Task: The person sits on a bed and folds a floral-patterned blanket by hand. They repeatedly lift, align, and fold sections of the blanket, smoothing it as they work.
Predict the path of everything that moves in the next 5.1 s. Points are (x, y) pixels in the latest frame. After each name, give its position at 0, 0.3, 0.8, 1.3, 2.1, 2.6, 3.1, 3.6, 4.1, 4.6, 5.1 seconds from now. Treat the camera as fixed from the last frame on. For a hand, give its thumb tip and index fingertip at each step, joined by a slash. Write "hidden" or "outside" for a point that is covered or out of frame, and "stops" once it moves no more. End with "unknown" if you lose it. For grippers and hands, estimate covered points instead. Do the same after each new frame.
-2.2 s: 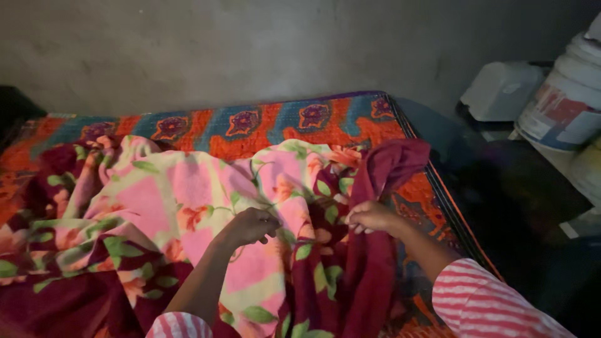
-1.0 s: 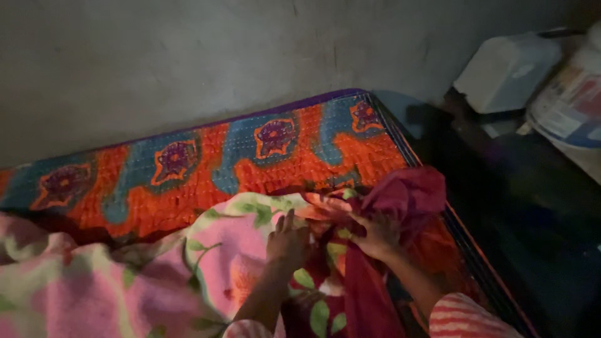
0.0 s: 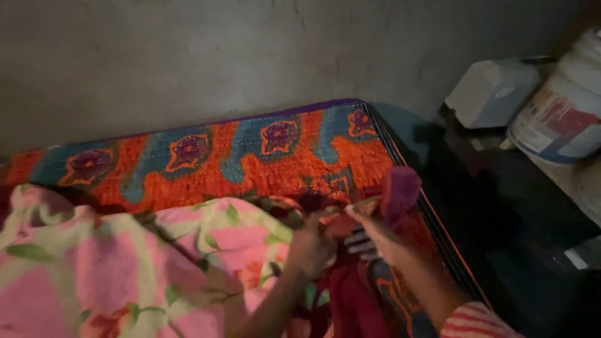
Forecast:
pink and maroon floral blanket: (202, 272) (151, 311) outside outside outside outside outside outside outside outside outside
left hand: (336, 239)/(330, 217) (327, 279)/(321, 260) (293, 296)/(297, 296) (311, 319)/(314, 310) (351, 325)/(366, 318) (335, 320)/(352, 292) outside outside outside outside outside
right hand: (355, 215)/(351, 228) (357, 249)/(347, 230) (401, 287)/(377, 254) (452, 251)/(428, 209) outside/(547, 313) outside outside outside outside outside outside

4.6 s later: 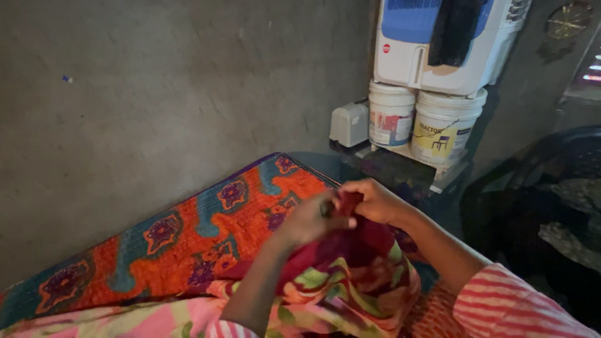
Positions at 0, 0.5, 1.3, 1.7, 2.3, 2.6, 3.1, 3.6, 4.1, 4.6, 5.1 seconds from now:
pink and maroon floral blanket: (305, 296) (266, 312) (307, 295) (307, 297) (308, 297) (285, 280) (274, 280) (249, 276) (209, 276) (224, 264) (261, 201)
left hand: (354, 224)/(344, 209) (339, 286)/(339, 273) (277, 261)/(278, 251) (282, 262)/(286, 256) (281, 261)/(287, 260) (228, 167)/(228, 169) (252, 205)/(242, 208) (260, 189)/(258, 180) (134, 171)/(124, 156) (170, 182)/(159, 182) (219, 128)/(215, 130)
right hand: (355, 210)/(340, 202) (406, 230)/(396, 228) (438, 209)/(444, 204) (441, 195)/(447, 188) (445, 181)/(448, 176) (410, 190)/(412, 184) (368, 160)/(368, 160) (273, 180)/(271, 166) (307, 178)/(310, 180) (298, 188)/(302, 186) (313, 165)/(319, 160)

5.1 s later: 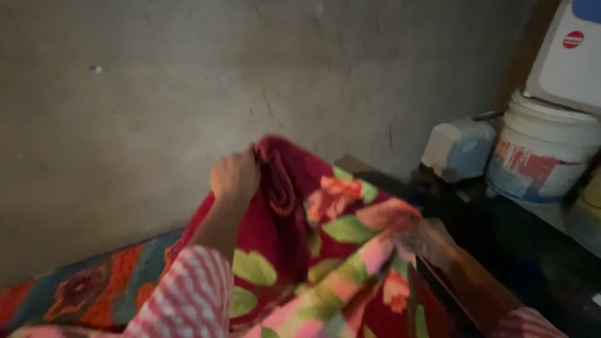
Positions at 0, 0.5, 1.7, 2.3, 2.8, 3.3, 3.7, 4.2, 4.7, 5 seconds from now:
pink and maroon floral blanket: (300, 277) (315, 273) outside outside outside outside outside outside outside outside
left hand: (254, 155)/(250, 155) (290, 194)/(287, 166) outside outside outside outside outside outside outside outside
right hand: (400, 224)/(413, 216) (377, 224)/(387, 210) outside outside outside outside outside outside outside outside

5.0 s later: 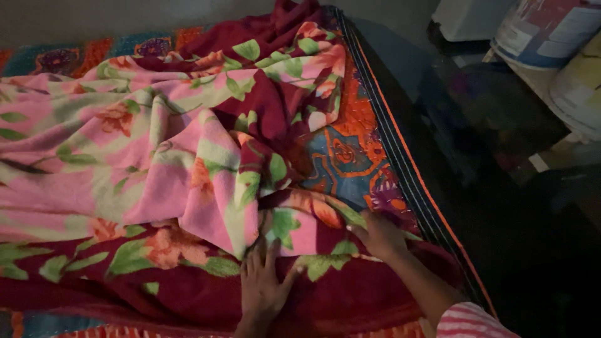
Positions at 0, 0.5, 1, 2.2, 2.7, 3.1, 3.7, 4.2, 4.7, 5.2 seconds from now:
pink and maroon floral blanket: (178, 174) (169, 187) (154, 188) (162, 185) (164, 184) (166, 180) (180, 154) (200, 130) (211, 120) (223, 127)
left hand: (300, 270)/(275, 238) (283, 270)/(271, 274) (281, 270)/(252, 240) (260, 257)/(249, 236) (275, 250)/(265, 223) (280, 256)/(275, 250) (264, 169)/(264, 162) (269, 138)/(254, 127) (328, 146)/(325, 134) (286, 156)/(256, 143)
right hand: (348, 226)/(360, 214) (376, 222)/(382, 224) (370, 228)/(377, 226) (367, 205)/(371, 200) (321, 206)/(338, 189) (357, 199)/(366, 204) (317, 158)/(318, 150) (301, 190)/(303, 187) (330, 124)/(338, 114) (337, 143)/(349, 141)

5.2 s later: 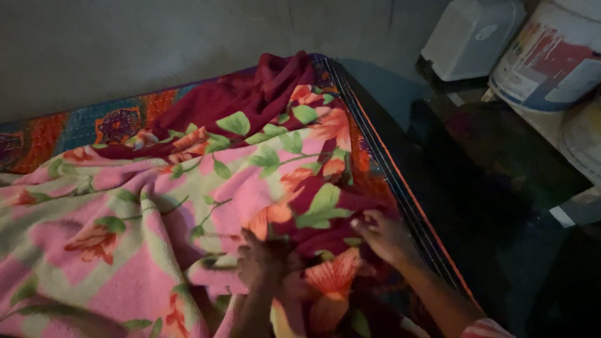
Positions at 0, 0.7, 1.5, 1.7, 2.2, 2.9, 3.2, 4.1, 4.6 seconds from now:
pink and maroon floral blanket: (207, 221) (158, 231) (187, 228) (187, 227) (201, 227) (200, 214) (201, 214) (205, 212) (182, 240)
left hand: (292, 248)/(251, 232) (193, 117)/(180, 98) (329, 241)/(313, 235) (305, 202)/(285, 203) (282, 202)/(273, 200) (284, 191)/(272, 171) (287, 191)/(276, 179) (298, 183)/(290, 175) (292, 185)/(271, 166)
right hand: (356, 226)/(367, 216) (349, 210)/(358, 200) (352, 215)/(342, 214) (329, 261)/(328, 242) (393, 228)/(404, 237) (319, 159)/(331, 160) (314, 149)/(322, 143) (304, 166)/(311, 168) (326, 147)/(334, 118)

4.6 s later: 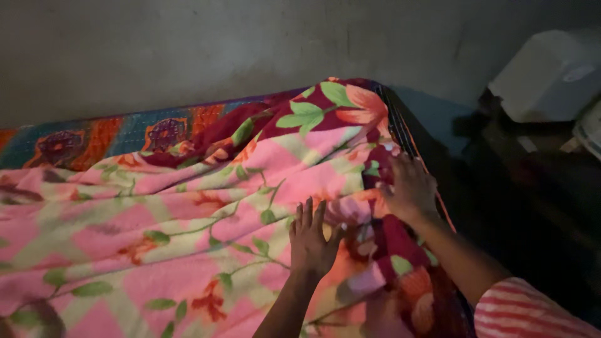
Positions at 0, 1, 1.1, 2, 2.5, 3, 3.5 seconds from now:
left hand: (342, 228)/(321, 201) outside/(139, 282) outside/(82, 298) outside outside outside outside
right hand: (381, 187)/(395, 156) (232, 321)/(246, 266) outside/(210, 285) outside outside outside outside

